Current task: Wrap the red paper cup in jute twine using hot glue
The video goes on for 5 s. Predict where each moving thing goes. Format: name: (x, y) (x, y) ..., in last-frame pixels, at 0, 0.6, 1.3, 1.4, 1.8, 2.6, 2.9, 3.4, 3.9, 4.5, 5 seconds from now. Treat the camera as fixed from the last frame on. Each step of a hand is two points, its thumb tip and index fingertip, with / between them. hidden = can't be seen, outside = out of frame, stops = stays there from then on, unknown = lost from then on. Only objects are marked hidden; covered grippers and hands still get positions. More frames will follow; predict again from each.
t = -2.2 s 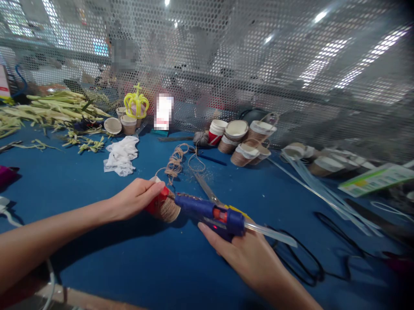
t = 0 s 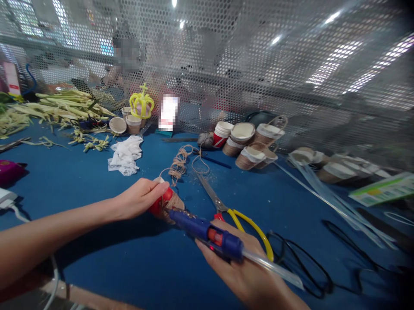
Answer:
red paper cup partly wrapped in twine: (166, 204) (165, 205) (167, 206) (166, 207) (167, 204) (165, 205) (166, 207) (168, 207) (168, 206) (170, 212) (172, 213)
blue hot glue gun: (210, 235) (215, 227) (213, 229) (213, 229) (212, 230) (213, 227) (219, 219) (239, 195) (254, 179) (254, 194) (254, 194)
left hand: (170, 182)/(174, 206) (171, 183)/(170, 206) (169, 185)/(168, 208) (169, 185)/(169, 207) (169, 184)/(175, 206) (170, 183)/(174, 206) (168, 186)/(165, 208) (168, 187)/(157, 209) (167, 185)/(160, 207) (169, 194)/(157, 212) (173, 192)/(161, 211)
right hand: (202, 238)/(204, 246) (206, 231)/(206, 240) unknown

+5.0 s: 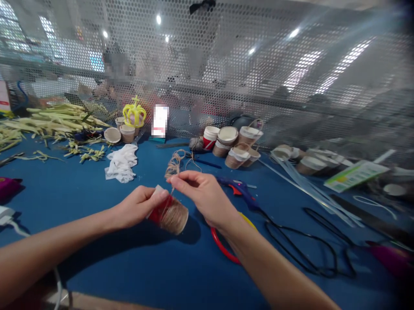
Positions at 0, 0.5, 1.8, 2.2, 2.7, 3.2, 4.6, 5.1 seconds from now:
red paper cup partly wrapped in twine: (169, 213) (172, 217) (172, 218) (166, 200) (173, 197) (171, 198) (165, 202) (165, 202)
left hand: (169, 193)/(160, 213) (171, 193)/(167, 215) (169, 202)/(156, 219) (166, 178)/(168, 197) (172, 204)/(176, 196) (172, 207)/(176, 197) (168, 193)/(169, 196) unknown
right hand: (169, 181)/(167, 184) (178, 181)/(176, 185) (173, 189)/(172, 196) (180, 184)/(175, 188) (182, 197)/(182, 187) (180, 199)/(180, 189) (177, 218)/(175, 198) (238, 182)/(240, 181)

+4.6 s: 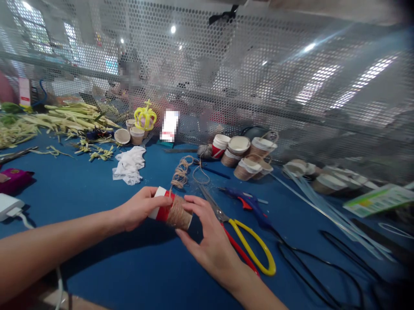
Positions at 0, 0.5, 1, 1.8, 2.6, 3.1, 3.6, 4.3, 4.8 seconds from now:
blue hot glue gun: (249, 202) (246, 198) (247, 187) hidden (212, 237) (215, 231) (216, 231) (217, 231) (210, 243)
right hand: (183, 227)/(183, 206) (248, 195)/(250, 195) (251, 201)/(252, 195) unknown

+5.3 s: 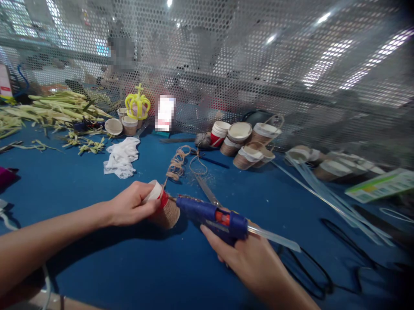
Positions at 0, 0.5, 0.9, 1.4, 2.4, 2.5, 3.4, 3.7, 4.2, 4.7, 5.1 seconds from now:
red paper cup partly wrapped in twine: (163, 208) (164, 208) (163, 210) (161, 205) (162, 204) (163, 203) (165, 208) (165, 210) (168, 212) (174, 227) (172, 219)
blue hot glue gun: (211, 229) (217, 220) (215, 218) (208, 234) (209, 233) (204, 238) (238, 198) (254, 174) (232, 177) (245, 188) (245, 188)
loose jute twine: (177, 164) (177, 164) (177, 164) (177, 164) (177, 164) (177, 164) (177, 164) (177, 164) (177, 164) (181, 167) (188, 170)
left hand: (159, 202)/(158, 213) (159, 204)/(158, 217) (158, 206)/(155, 217) (166, 198)/(175, 212) (165, 196)/(170, 212) (165, 197)/(171, 212) unknown

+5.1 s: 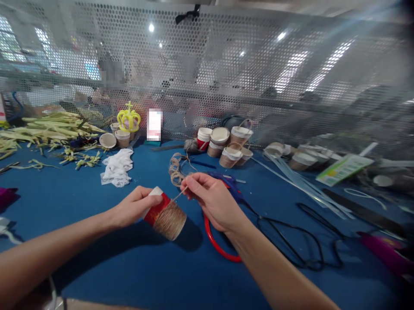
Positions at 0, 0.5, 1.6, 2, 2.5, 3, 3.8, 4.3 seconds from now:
red paper cup partly wrapped in twine: (166, 215) (166, 223) (167, 227) (159, 197) (162, 203) (167, 202) (164, 204) (160, 206)
left hand: (165, 198)/(162, 211) (165, 205)/(164, 219) (160, 218)/(147, 238) (155, 184)/(161, 193) (161, 190)/(166, 193) (161, 203)/(165, 198) (161, 204)/(165, 199) (162, 196)/(164, 201)
right hand: (184, 178)/(183, 185) (178, 182)/(179, 191) (165, 197)/(170, 207) (175, 183)/(167, 195) (171, 214)/(172, 192) (172, 216)/(177, 196) (172, 220)/(173, 198) (190, 193)/(191, 184)

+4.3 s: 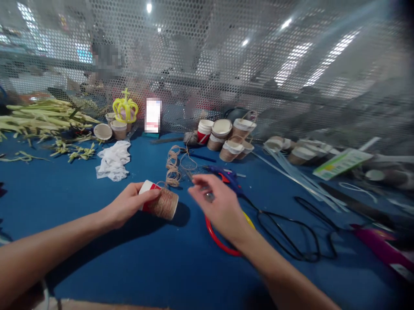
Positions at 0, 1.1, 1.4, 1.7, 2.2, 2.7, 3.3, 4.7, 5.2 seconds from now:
blue hot glue gun: (229, 178) (217, 199) (203, 215) (201, 222) (202, 218) (201, 222) (202, 221) (206, 215) (206, 216)
left hand: (162, 190)/(164, 195) (161, 192)/(164, 203) (162, 188)/(168, 201) (163, 189)/(171, 201) (164, 191)/(172, 201) (164, 191)/(170, 204) (162, 192)/(171, 202) (162, 193)/(163, 207) (162, 193)/(165, 208)
right hand: (191, 187)/(193, 178) (198, 209)/(198, 215) (193, 221)/(198, 225) (194, 225)/(198, 231) (195, 223)/(202, 231) (195, 225)/(202, 235) (195, 225)/(199, 231) (196, 219)/(203, 225) unknown

